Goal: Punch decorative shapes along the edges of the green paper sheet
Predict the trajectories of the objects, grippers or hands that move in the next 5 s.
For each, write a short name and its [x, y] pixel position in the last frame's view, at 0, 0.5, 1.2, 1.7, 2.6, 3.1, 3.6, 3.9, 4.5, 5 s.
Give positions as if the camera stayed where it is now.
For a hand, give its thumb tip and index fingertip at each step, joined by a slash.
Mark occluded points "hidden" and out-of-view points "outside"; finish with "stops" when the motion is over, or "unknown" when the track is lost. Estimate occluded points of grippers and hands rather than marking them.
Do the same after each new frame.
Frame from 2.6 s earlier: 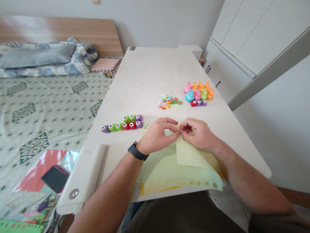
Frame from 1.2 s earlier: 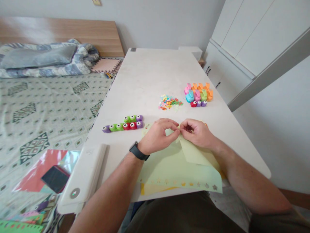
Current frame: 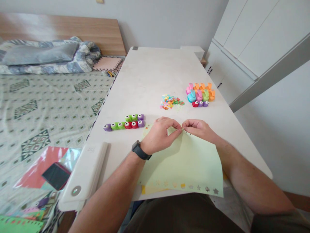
right hand: [183, 130]/[183, 131] [183, 130]/[184, 130] [184, 129]/[184, 130] [183, 130]/[184, 130] [183, 129]/[184, 130] [184, 127]/[185, 127] [184, 121]/[185, 123] [178, 110]/[180, 111] [181, 102]/[183, 106] [205, 135]/[202, 132]

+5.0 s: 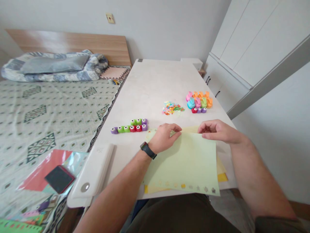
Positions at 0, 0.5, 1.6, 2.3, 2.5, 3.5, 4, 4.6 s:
left hand: [180, 133]/[182, 132] [179, 132]/[181, 132] [180, 133]/[179, 132] [179, 136]/[177, 131] [179, 136]/[177, 133] [178, 131]/[176, 134] [176, 131]/[175, 134] [175, 129]/[174, 133]
right hand: [202, 137]/[200, 135] [201, 131]/[202, 131] [200, 129]/[201, 130] [200, 129]/[200, 129] [200, 129]/[200, 129] [199, 127]/[198, 129] stops

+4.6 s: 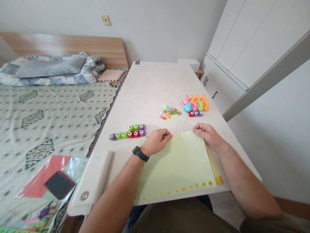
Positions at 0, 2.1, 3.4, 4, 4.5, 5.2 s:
small green craft punch: [131, 128] [124, 122] [187, 135] stops
right hand: [194, 132]/[194, 133] [126, 122]/[128, 120] [189, 140]/[184, 133] stops

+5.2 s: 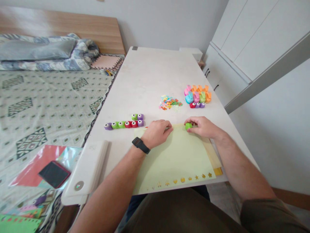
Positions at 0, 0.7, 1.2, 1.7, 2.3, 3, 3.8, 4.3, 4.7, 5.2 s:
small green craft punch: [188, 126] [189, 126] [189, 127] [189, 126] [188, 127] [188, 128] [188, 126] [191, 117] stops
left hand: [172, 129]/[171, 130] [172, 129]/[171, 130] [172, 129]/[171, 130] [172, 129]/[171, 130] [193, 136]/[185, 126] [194, 135]/[185, 128] [191, 136]/[186, 124] [181, 130]/[181, 126] [180, 132]/[181, 131] [180, 134]/[181, 133]
right hand: [188, 131]/[185, 126] [189, 132]/[185, 126] [189, 132]/[186, 126] [189, 132]/[186, 127] [189, 131]/[184, 126] [187, 132]/[183, 127] [187, 131]/[183, 125] [190, 119]/[188, 116] [193, 113]/[188, 116] [193, 112]/[188, 117]

